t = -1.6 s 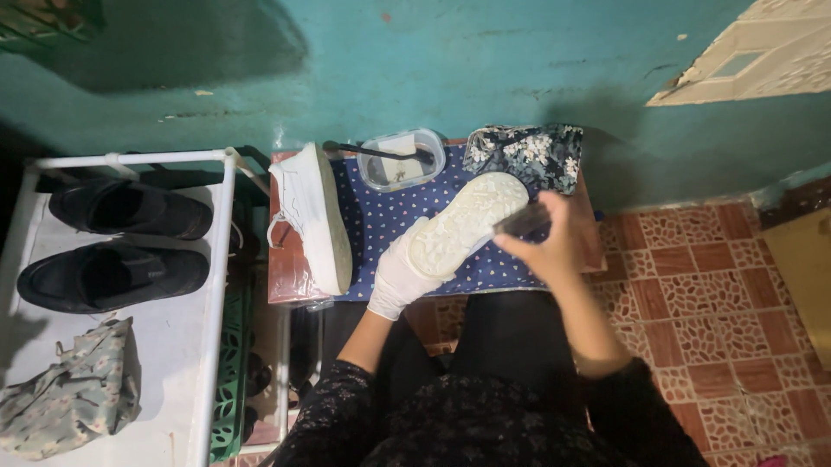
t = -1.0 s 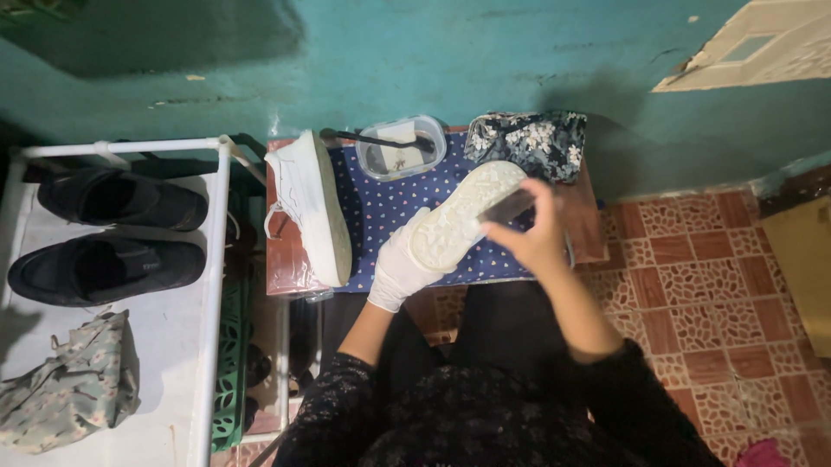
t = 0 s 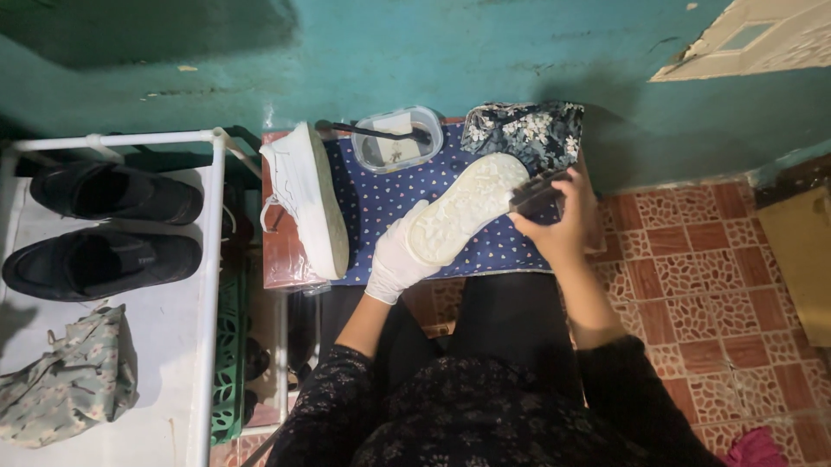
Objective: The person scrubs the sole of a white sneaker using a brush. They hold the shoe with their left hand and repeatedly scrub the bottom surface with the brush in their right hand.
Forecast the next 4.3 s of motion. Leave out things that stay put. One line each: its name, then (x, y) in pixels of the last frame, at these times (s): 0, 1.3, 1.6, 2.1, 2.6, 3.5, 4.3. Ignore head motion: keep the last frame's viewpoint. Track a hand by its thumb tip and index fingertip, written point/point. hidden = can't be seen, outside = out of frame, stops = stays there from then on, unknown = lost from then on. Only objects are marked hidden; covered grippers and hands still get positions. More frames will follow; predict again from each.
dark rectangular scrub brush: (539, 195) (470, 227) (462, 226) (480, 196) (429, 226) (442, 206) (450, 205)
left hand: (434, 249)/(434, 215) (432, 232)/(427, 204) stops
right hand: (512, 215)/(553, 184) (457, 247)/(489, 197) (451, 245)/(481, 187) (455, 224)/(485, 174) (418, 244)/(435, 190) (424, 224)/(446, 171) (426, 235)/(446, 178)

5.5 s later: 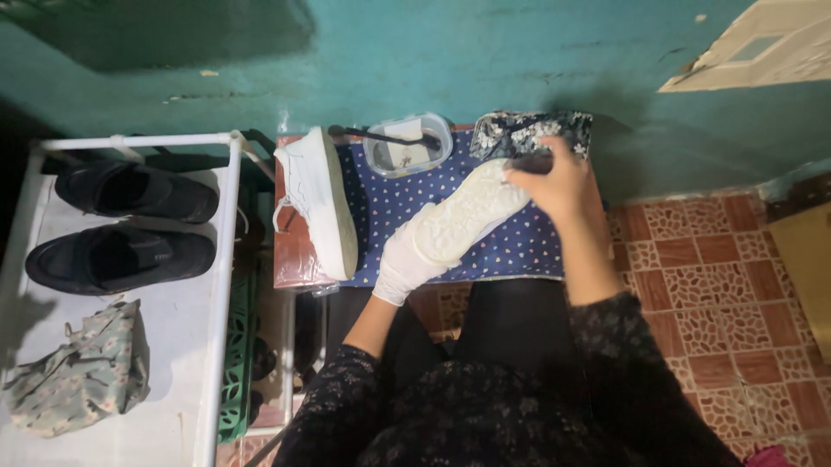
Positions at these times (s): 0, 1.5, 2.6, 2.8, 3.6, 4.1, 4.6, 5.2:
dark rectangular scrub brush: (530, 165) (525, 180) (556, 183) (525, 200) (532, 154) (520, 157) stops
left hand: (453, 252)/(438, 222) (450, 245)/(441, 216) (448, 240)/(442, 215) (445, 234)/(441, 209) (452, 251)/(439, 217) stops
right hand: (502, 188)/(539, 144) (504, 190)/(540, 157) (524, 200)/(563, 167) (509, 213)/(546, 177) (506, 160)/(544, 145) (496, 165)/(532, 140) (498, 159)/(534, 134) (487, 174)/(521, 134)

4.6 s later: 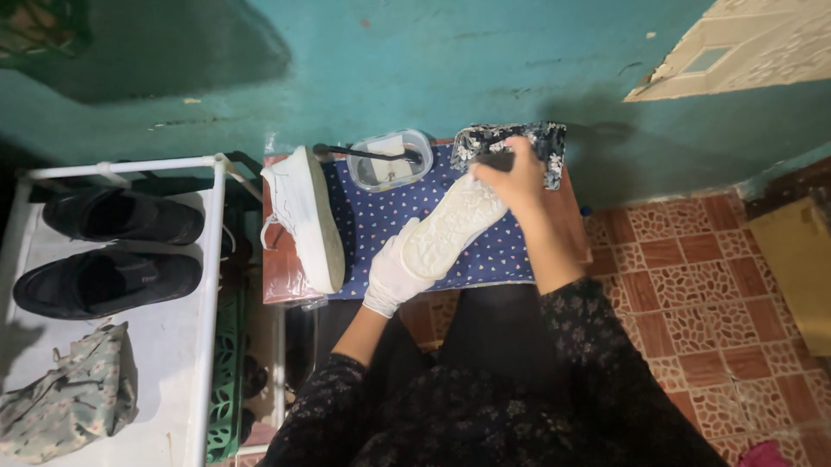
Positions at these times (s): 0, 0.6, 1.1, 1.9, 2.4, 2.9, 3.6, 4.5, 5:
dark rectangular scrub brush: (493, 162) (490, 167) (435, 220) (437, 208) (416, 245) (473, 227) (512, 212) (512, 209) (527, 195)
right hand: (472, 172)/(506, 148) (461, 187)/(492, 148) (427, 236)/(445, 190) (414, 236)/(432, 187) (407, 268)/(416, 216) (450, 255)/(476, 217) (485, 232)/(526, 202) (487, 233)/(523, 204) (502, 215)/(540, 189)

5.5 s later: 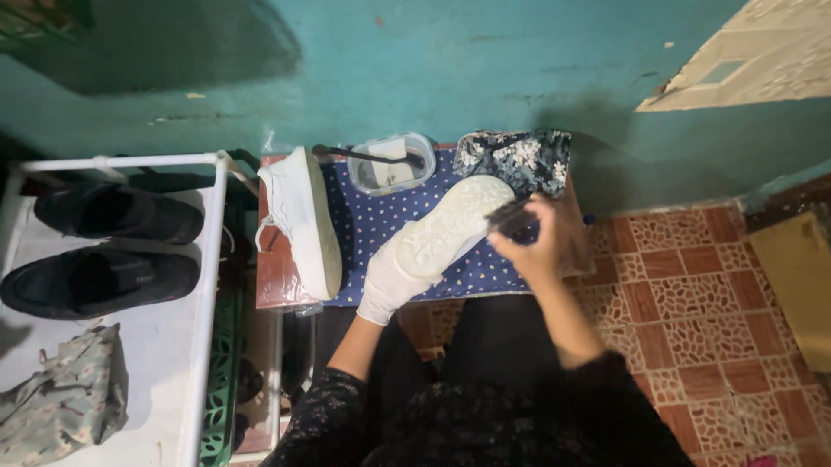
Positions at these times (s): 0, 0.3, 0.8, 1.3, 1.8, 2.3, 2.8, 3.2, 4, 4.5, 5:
dark rectangular scrub brush: (512, 215) (519, 204) (504, 164) (496, 165) (474, 194) (514, 207) (489, 237) (498, 226) (495, 209) (456, 226) (442, 230)
left hand: (424, 264)/(422, 237) (430, 261)/(423, 233) (430, 269)/(423, 239) (430, 262)/(423, 234) (431, 260)/(424, 235) (438, 269)/(426, 236) (442, 273)/(428, 238) (438, 266)/(426, 236) stops
right hand: (491, 236)/(529, 206) (499, 218)/(540, 186) (477, 178)/(508, 156) (471, 182)/(500, 155) (460, 205)/(489, 174) (492, 229)/(518, 195) (472, 258)/(499, 226) (474, 247)/(504, 215) (472, 222)/(501, 189) (449, 236)/(468, 198) (432, 245)/(450, 205)

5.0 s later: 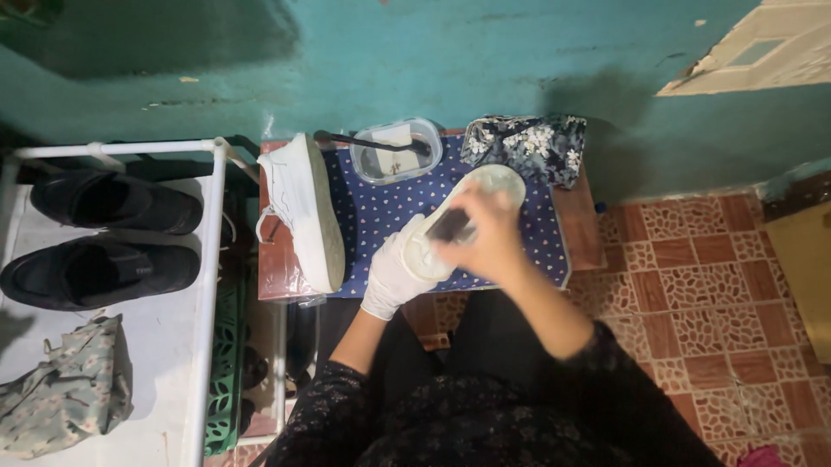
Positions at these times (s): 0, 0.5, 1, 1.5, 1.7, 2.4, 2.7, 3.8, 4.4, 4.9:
dark rectangular scrub brush: (449, 226) (506, 180) (537, 175) (545, 194) (515, 218) (509, 212) (520, 204) (519, 208) (461, 230) (444, 224)
right hand: (438, 241)/(458, 200) (485, 190)/(514, 165) (506, 197)/(543, 165) (502, 215)/(540, 183) (489, 231)/(520, 208) (484, 223)/(518, 199) (495, 223)/(526, 194) (492, 229)/(529, 196) (446, 248)/(474, 199) (422, 249)/(445, 203)

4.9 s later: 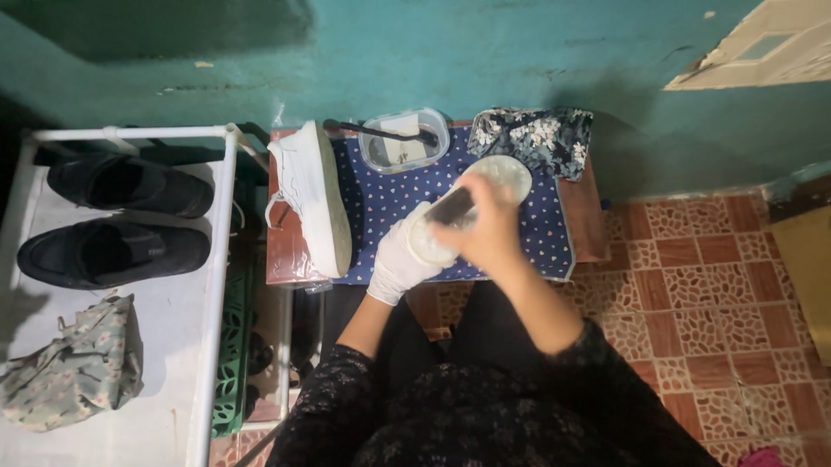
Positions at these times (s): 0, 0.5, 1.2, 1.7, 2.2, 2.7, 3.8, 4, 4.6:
dark rectangular scrub brush: (451, 208) (443, 238) (468, 231) (488, 222) (462, 245) (497, 209) (538, 177) (488, 205) (532, 189)
right hand: (428, 233)/(452, 187) (429, 268)/(443, 217) (452, 257)/(471, 211) (466, 241)/(493, 202) (449, 272)/(468, 227) (473, 235)/(498, 200) (506, 206)/(558, 168) (469, 218)/(503, 179) (495, 206)/(535, 173)

